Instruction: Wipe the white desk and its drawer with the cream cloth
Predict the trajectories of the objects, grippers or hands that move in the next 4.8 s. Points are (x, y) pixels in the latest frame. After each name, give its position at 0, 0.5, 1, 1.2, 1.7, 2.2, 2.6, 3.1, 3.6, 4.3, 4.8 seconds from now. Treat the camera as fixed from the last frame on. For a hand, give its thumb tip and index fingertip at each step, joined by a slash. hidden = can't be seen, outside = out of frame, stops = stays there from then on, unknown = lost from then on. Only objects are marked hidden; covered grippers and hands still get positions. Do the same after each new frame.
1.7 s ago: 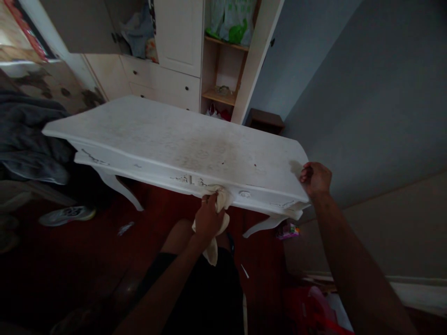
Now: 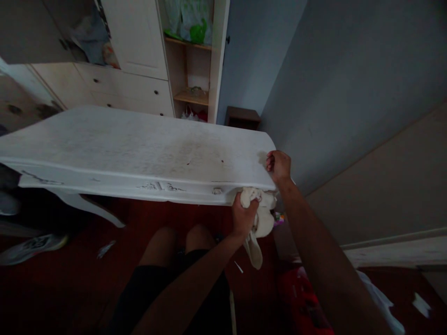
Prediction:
cream cloth: (260, 216) (185, 146) (206, 152) (205, 152) (200, 152) stops
white desk drawer: (219, 193) (219, 193) (219, 193) (219, 193) (219, 193) (219, 193) (219, 193) (215, 193) (215, 199) (212, 220) (211, 230)
left hand: (256, 198)/(253, 195) (172, 128)/(164, 123) (210, 141)/(205, 137) (203, 142)/(197, 135) (175, 179)/(184, 182) (198, 192)/(197, 197) (205, 191)/(205, 198) (216, 189)/(221, 196) (216, 201)/(218, 207) (213, 240)/(214, 249) (215, 271)/(215, 280)
right hand: (270, 151)/(270, 156) (269, 152)/(268, 157) (269, 154)/(267, 157) (268, 154)/(266, 157) (267, 154)/(265, 157) (267, 155)/(264, 158) (264, 156)/(259, 159) (256, 160)/(253, 164) (256, 159)/(254, 164) (257, 158)/(254, 164) (246, 147)/(250, 145)

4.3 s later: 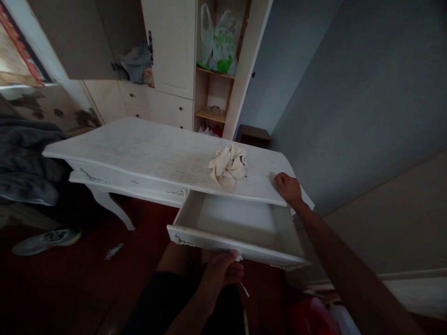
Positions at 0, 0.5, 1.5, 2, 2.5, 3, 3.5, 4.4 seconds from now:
cream cloth: (228, 167) (228, 167) (220, 172) (247, 232) (254, 215) (222, 209) (196, 210) (231, 224)
white desk drawer: (237, 230) (235, 240) hidden hidden (231, 249) (236, 248) stops
left hand: (238, 250)/(237, 259) (241, 281)/(237, 291) unknown
right hand: (277, 177)/(274, 181) (270, 166)/(271, 164) (216, 180)/(217, 162) (252, 245)/(242, 222) (248, 213)/(265, 202) (220, 202)/(240, 194) (191, 216)/(197, 192) (234, 222)/(240, 209)

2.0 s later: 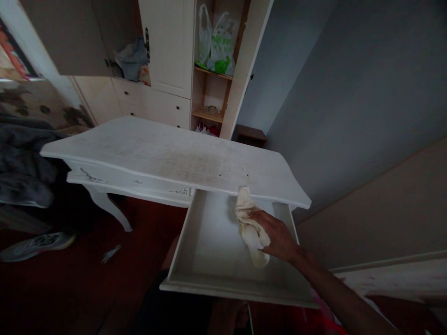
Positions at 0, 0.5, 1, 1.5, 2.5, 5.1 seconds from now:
cream cloth: (251, 228) (256, 213) (224, 207) (200, 209) (235, 221) (186, 252)
white desk drawer: hidden (235, 245) (239, 244) (239, 249) (239, 246) (245, 246)
right hand: (256, 240)/(246, 219) (250, 210)/(266, 199) (223, 201)/(242, 192) (195, 214)/(200, 191) (239, 219)/(243, 206) (172, 264)/(185, 232)

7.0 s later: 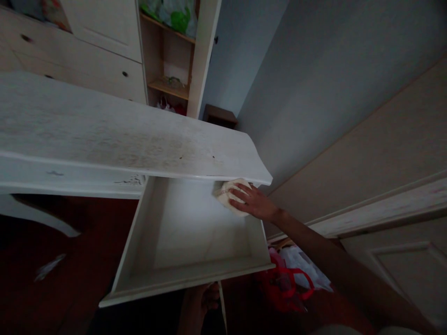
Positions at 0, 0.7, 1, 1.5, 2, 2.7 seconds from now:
cream cloth: (234, 195) (228, 195) (222, 194) (179, 193) (158, 213) (175, 263)
white desk drawer: (193, 236) (199, 234) (202, 232) (207, 231) stops
right hand: (241, 204)/(229, 202) (226, 202)/(231, 186) (220, 198)/(226, 185) (177, 201)/(180, 184) (157, 226)/(153, 214) (178, 278)/(162, 273)

